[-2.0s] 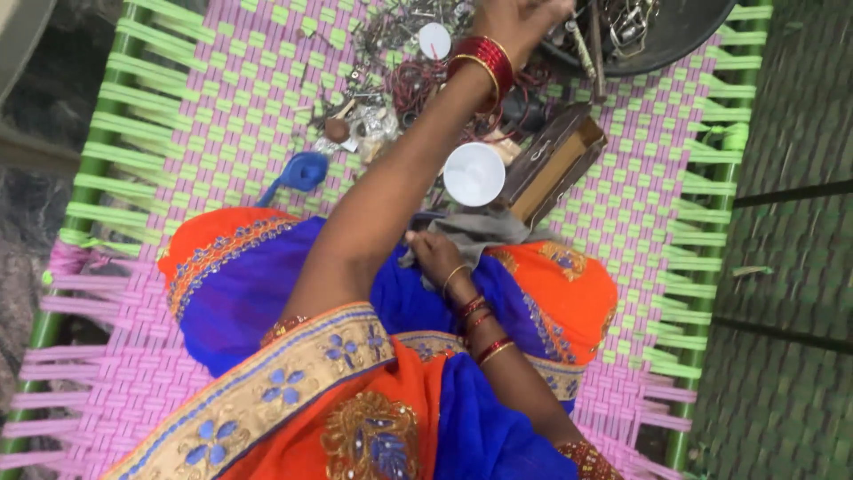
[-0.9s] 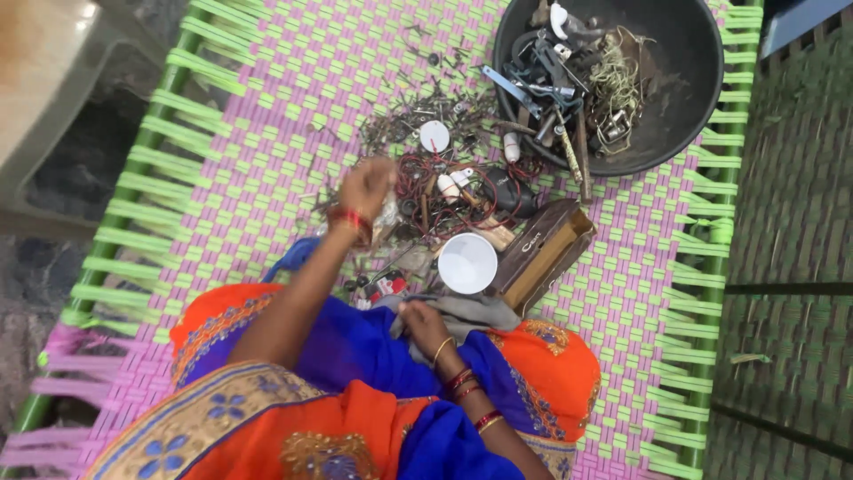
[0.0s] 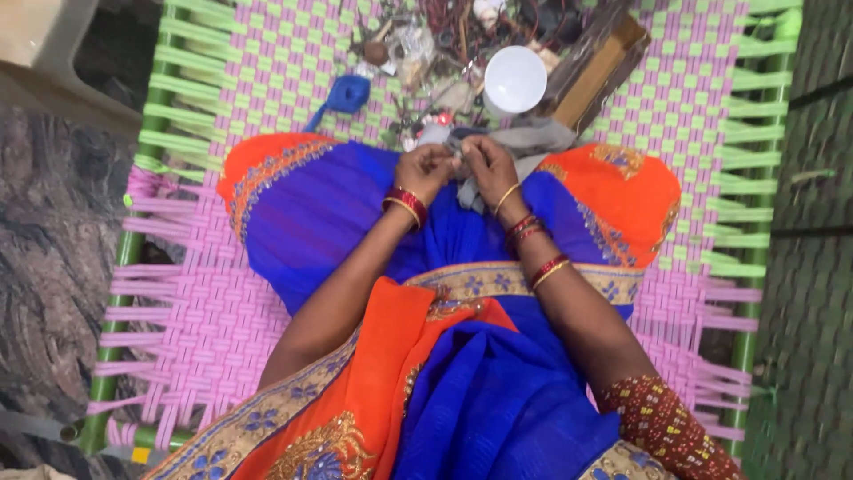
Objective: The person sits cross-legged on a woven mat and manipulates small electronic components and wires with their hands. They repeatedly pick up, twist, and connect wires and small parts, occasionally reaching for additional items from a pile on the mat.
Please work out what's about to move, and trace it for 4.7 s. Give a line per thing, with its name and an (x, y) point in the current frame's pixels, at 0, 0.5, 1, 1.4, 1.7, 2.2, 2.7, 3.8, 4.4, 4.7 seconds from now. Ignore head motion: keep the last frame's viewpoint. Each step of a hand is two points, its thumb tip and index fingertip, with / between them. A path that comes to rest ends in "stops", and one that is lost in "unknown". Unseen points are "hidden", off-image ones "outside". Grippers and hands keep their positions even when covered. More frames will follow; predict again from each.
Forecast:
grey cloth rag: (513, 147) (514, 139) (515, 140) (516, 139) (516, 137) (516, 149) (511, 137) (508, 145) (545, 163) (512, 171)
small silver metal piece: (454, 157) (457, 145) (454, 143) (454, 142) (440, 133) (453, 144) (452, 144) hidden hidden hidden
left hand: (454, 162)/(451, 157) (457, 153)/(454, 133) (450, 148)/(452, 129) (450, 144)/(455, 133) (437, 140)/(437, 127) (452, 155)/(444, 146) (445, 151)/(443, 143) outside outside outside
right hand: (465, 147)/(462, 146) (462, 144)/(459, 157) (469, 147)/(460, 155) (459, 153)/(456, 152) (472, 140)/(475, 131) (467, 150)/(463, 142) (460, 143)/(453, 135) (464, 131)/(457, 131) (447, 165)/(442, 166) (449, 164)/(444, 164)

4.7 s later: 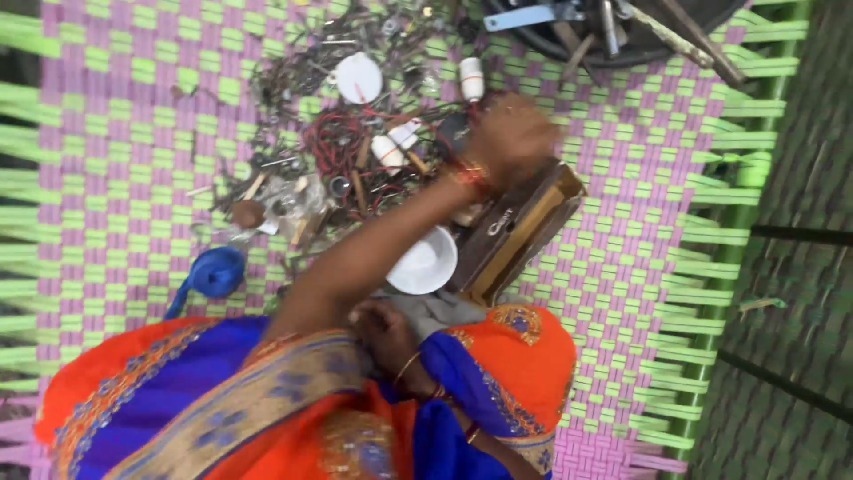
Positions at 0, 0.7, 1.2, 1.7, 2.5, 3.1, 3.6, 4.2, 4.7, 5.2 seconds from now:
grey cloth rag: (429, 315) (413, 296) (454, 326) (432, 314) (425, 303) (420, 322) (424, 298) (427, 295) (425, 311) (427, 309)
small metal nut: hidden hidden (371, 289) (373, 319) (343, 304) (358, 294) (374, 322) (367, 303) (351, 300) (365, 313)
left hand: (553, 140)/(561, 134) (410, 52)/(406, 34) (366, 296)/(365, 296) (369, 323)/(370, 308) (349, 310)/(347, 292) (365, 305)/(354, 284) (363, 337)/(353, 314) (364, 303)/(366, 295) (357, 283)/(362, 271) (358, 301)/(363, 291)
right hand: (358, 316)/(354, 312) (351, 300)/(347, 295) (380, 327)/(380, 315) (376, 332)/(377, 327) (390, 313)/(385, 306) (373, 335)/(371, 325) (389, 306)/(384, 297) (372, 313)/(374, 303) (364, 335)/(361, 323) (371, 324)/(365, 314)

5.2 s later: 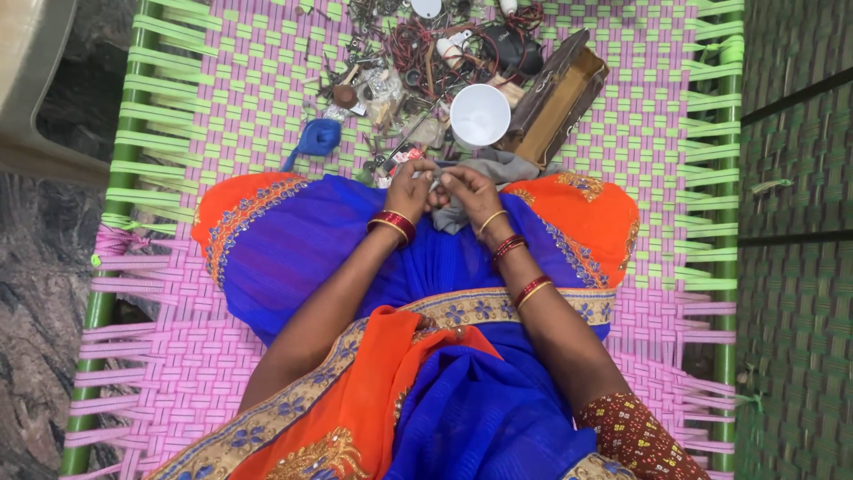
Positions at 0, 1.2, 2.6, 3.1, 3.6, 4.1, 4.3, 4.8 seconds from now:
white plastic cup: (480, 116) (480, 116) (488, 61) (215, 103) (224, 148) stops
grey cloth rag: (490, 171) (503, 140) (481, 163) (480, 181) (480, 181) (480, 181) (502, 170) (498, 173)
right hand: (446, 178)/(439, 175) (436, 163)/(432, 159) (415, 183)/(411, 174) (416, 211)/(417, 206) (422, 218)/(422, 213) (443, 183)/(441, 179) (455, 172)/(454, 164) (448, 177)/(448, 171)

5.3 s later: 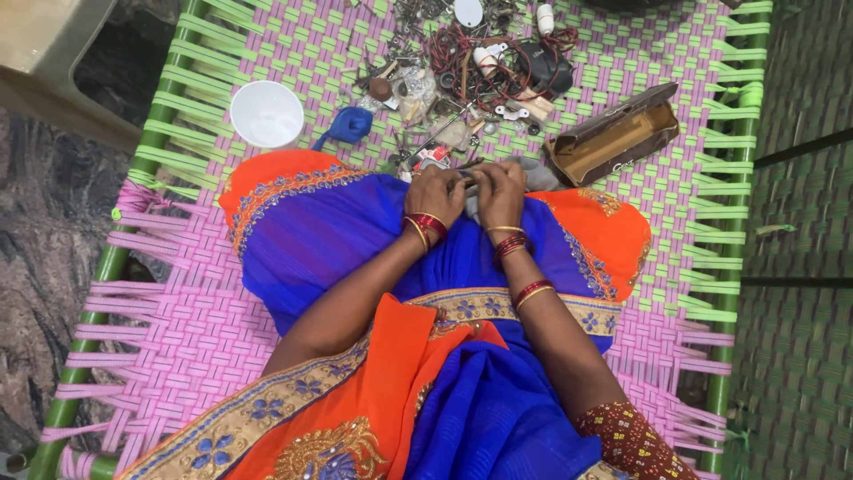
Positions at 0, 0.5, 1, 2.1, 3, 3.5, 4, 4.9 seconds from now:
left hand: (460, 185)/(455, 178) (459, 184)/(458, 174) (460, 170)/(454, 163) (466, 178)/(461, 166) (458, 178)/(460, 165) (451, 161)/(450, 149) (454, 166)/(459, 153) (464, 181)/(462, 163)

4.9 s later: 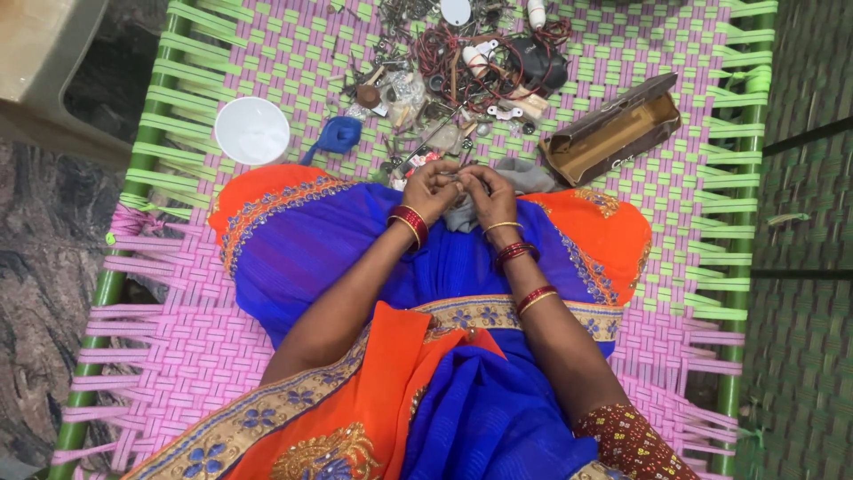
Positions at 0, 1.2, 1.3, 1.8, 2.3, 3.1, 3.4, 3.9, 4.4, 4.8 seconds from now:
brown cardboard box: (610, 131) (610, 131) (610, 131) (610, 131) (610, 131) (610, 131) (610, 131) (610, 131) (626, 114) (604, 102)
small dark screw: (456, 176) (465, 175) (463, 176) (461, 177) (447, 169) (452, 172) (436, 155) hidden hidden hidden
left hand: (459, 186)/(457, 167) (457, 184)/(455, 175) (456, 186)/(454, 177) (459, 192)/(455, 182) (446, 170)/(451, 172) (448, 176)/(451, 176) (430, 154)/(433, 150) (495, 137)/(501, 121) (588, 128)/(598, 87) (550, 121)/(549, 70)
right hand: (466, 177)/(463, 174) (482, 171)/(477, 170) (476, 176)/(470, 174) (469, 177)/(466, 169) (459, 182)/(456, 171) (459, 179)/(458, 171) (465, 173)/(465, 165) (472, 166)/(461, 165) (453, 163)/(451, 163) (448, 173)/(447, 162)

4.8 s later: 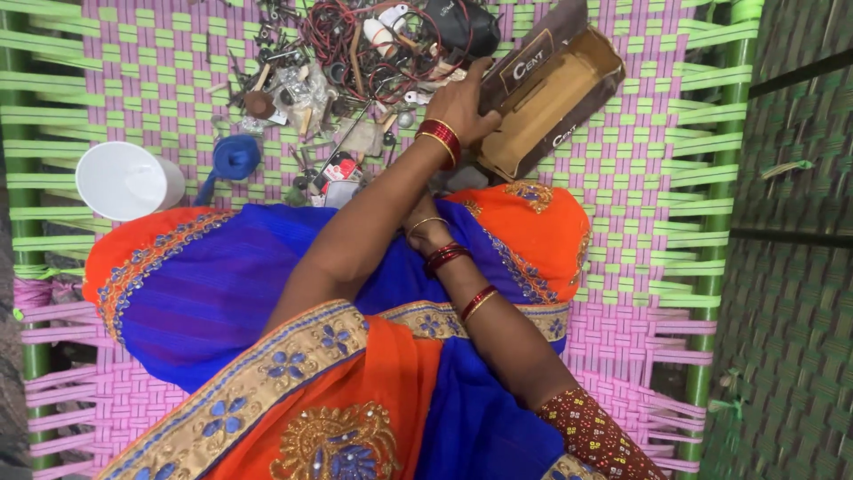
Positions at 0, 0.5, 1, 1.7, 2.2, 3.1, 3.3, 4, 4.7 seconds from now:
brown cardboard box: (549, 93) (544, 119) stops
thin metal bolt: hidden hidden hidden (394, 196) (404, 200) (393, 203) (396, 203) (376, 196) (382, 184)
left hand: (493, 119)/(485, 60) (370, 75)/(359, 48) (339, 133)/(340, 127) (389, 210)/(394, 186) (400, 222)/(401, 200) (393, 217)/(394, 202) (392, 214)/(398, 198) (368, 196)/(370, 179) (378, 193)/(384, 179)
right hand: (388, 189)/(388, 175) (383, 195)/(383, 189) (405, 189)/(407, 183) (396, 216)/(394, 209) (408, 198)/(413, 193) (400, 207)/(403, 205) (401, 205)/(406, 203) (385, 222)/(386, 219) (390, 189)/(394, 181)

